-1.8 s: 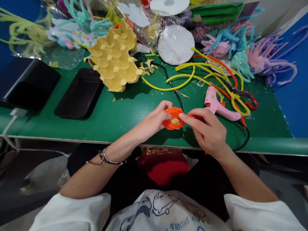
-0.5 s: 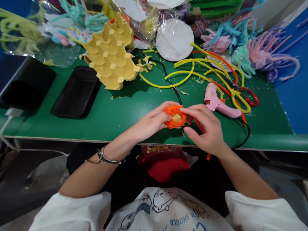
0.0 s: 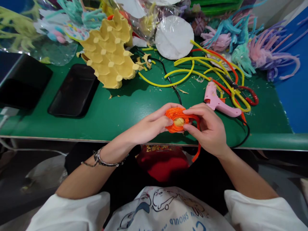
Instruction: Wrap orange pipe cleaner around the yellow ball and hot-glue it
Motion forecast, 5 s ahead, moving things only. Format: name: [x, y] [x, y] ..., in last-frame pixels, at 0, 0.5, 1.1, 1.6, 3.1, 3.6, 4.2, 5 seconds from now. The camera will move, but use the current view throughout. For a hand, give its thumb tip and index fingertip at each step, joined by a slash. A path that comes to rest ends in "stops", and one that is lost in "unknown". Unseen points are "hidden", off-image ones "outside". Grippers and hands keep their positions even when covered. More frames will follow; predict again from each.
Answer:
yellow ball wrapped in orange pipe cleaner: [177, 120] [177, 120] [177, 121] [178, 124] [177, 115] [174, 110] [169, 104] [165, 82]
left hand: [176, 125]/[182, 111] [185, 133]/[182, 108] [190, 136]/[182, 111] [187, 138]/[182, 113] [187, 127]/[181, 110] [183, 118]/[178, 105] [179, 110]/[173, 99] [180, 90]/[170, 80]
right hand: [180, 125]/[181, 116] [190, 128]/[184, 113] [187, 125]/[187, 120] [185, 130]/[188, 127] [215, 105]/[207, 111] [226, 98]/[219, 106] [223, 98]/[218, 105] [255, 89]/[254, 82]

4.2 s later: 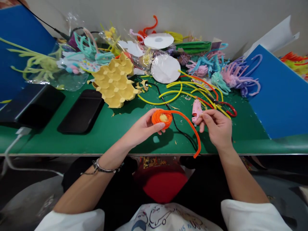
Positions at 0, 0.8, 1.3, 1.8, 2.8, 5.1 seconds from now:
yellow ball wrapped in orange pipe cleaner: [162, 119] [157, 104] [160, 87] [156, 83] [161, 91] [157, 114]
red and yellow handled scissors: [220, 106] [220, 106] [239, 95] [239, 84] outside [245, 78]
short orange pipe cleaner: [208, 105] [208, 105] [226, 110] [241, 103] [239, 46] [166, 83]
long yellow pipe cleaner: hidden hidden [214, 73] [213, 75] [201, 107] [210, 120]
left hand: [169, 123]/[165, 115] [167, 109]/[161, 101] [168, 93]/[160, 86] [163, 86]/[158, 80] [169, 98]/[162, 91] [171, 33]/[175, 46]
right hand: [201, 113]/[200, 118] [230, 104]/[229, 99] [229, 102]/[233, 99] [231, 78]/[230, 89] outside/[253, 13] [244, 63]/[235, 79]

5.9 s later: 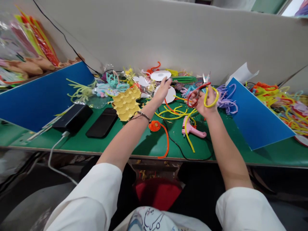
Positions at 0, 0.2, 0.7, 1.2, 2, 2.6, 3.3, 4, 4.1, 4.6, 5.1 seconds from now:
red and yellow handled scissors: [205, 93] [207, 97] [199, 97] [184, 105] [172, 92] [162, 91] [171, 94] [166, 93] [164, 92] [164, 90] [168, 88]
short orange pipe cleaner: [167, 104] [160, 101] [167, 96] [165, 92] hidden hidden hidden hidden hidden hidden hidden
left hand: [169, 81]/[170, 78] [164, 95]/[164, 93] [164, 102]/[158, 94] [178, 87]/[188, 100] [169, 71]/[182, 81] [156, 71]/[170, 79] [175, 79]/[182, 94] [163, 75]/[177, 86] [161, 74]/[175, 86] [155, 74]/[172, 85] [160, 73]/[176, 82]
right hand: [209, 81]/[195, 93] [210, 86]/[200, 97] [206, 85]/[191, 100] [187, 92]/[177, 110] [180, 115]/[180, 110] [210, 94]/[207, 106] [182, 107]/[185, 116] [206, 99]/[203, 113] [201, 101]/[198, 107] [187, 124]/[192, 132] [188, 114]/[188, 121]

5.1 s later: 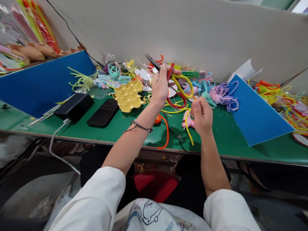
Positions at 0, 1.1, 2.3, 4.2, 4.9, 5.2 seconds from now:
red and yellow handled scissors: [171, 78] [172, 82] [172, 86] [157, 88] [155, 91] [161, 101]
left hand: [163, 62]/[179, 73] [164, 69]/[175, 75] [165, 69]/[176, 79] [152, 70]/[162, 77] [147, 74]/[163, 81] [158, 83]/[174, 91]
right hand: [190, 104]/[190, 111] [180, 108]/[175, 107] [180, 111]/[177, 104] unknown

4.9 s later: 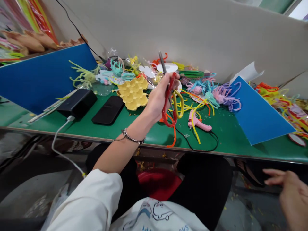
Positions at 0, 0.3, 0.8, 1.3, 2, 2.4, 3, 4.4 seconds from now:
yellow ball wrapped in orange pipe cleaner: [162, 119] [162, 119] [162, 119] [163, 117] [160, 105] [161, 104] [166, 109] [166, 108]
red and yellow handled scissors: [169, 90] [181, 101] [184, 101] [193, 111] [179, 119] [180, 119] [180, 119] [187, 115]
left hand: [163, 73]/[179, 80] [181, 82]/[193, 90] [177, 89]/[187, 94] [166, 122]/[165, 114] [169, 110]/[161, 96] [169, 111]/[162, 95] [174, 116]/[169, 98] [173, 116]/[168, 103]
right hand: [274, 168]/[268, 174] [186, 127]/[187, 113] [174, 113]/[176, 113] [193, 110]/[187, 120] [170, 130]/[179, 128] [171, 131]/[182, 129] [172, 130]/[179, 127] [180, 118]/[190, 129]

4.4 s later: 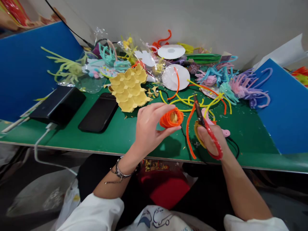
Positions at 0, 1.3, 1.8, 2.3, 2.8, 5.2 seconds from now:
yellow ball wrapped in orange pipe cleaner: [172, 117] [172, 132] [181, 138] [190, 128] [190, 129] [193, 122]
red and yellow handled scissors: [204, 125] [193, 119] stops
orange pipe cleaner offcut: [188, 130] [190, 137] stops
left hand: [183, 127]/[175, 107] [186, 142]/[176, 128] [193, 150]/[184, 133] [187, 143]/[180, 124] [182, 132]/[169, 135] [113, 181]/[135, 165]
right hand: [192, 127]/[204, 139] [184, 137]/[184, 121] [179, 154]/[180, 126] [188, 137]/[191, 121] [187, 136]/[189, 121] [189, 129]/[194, 114]

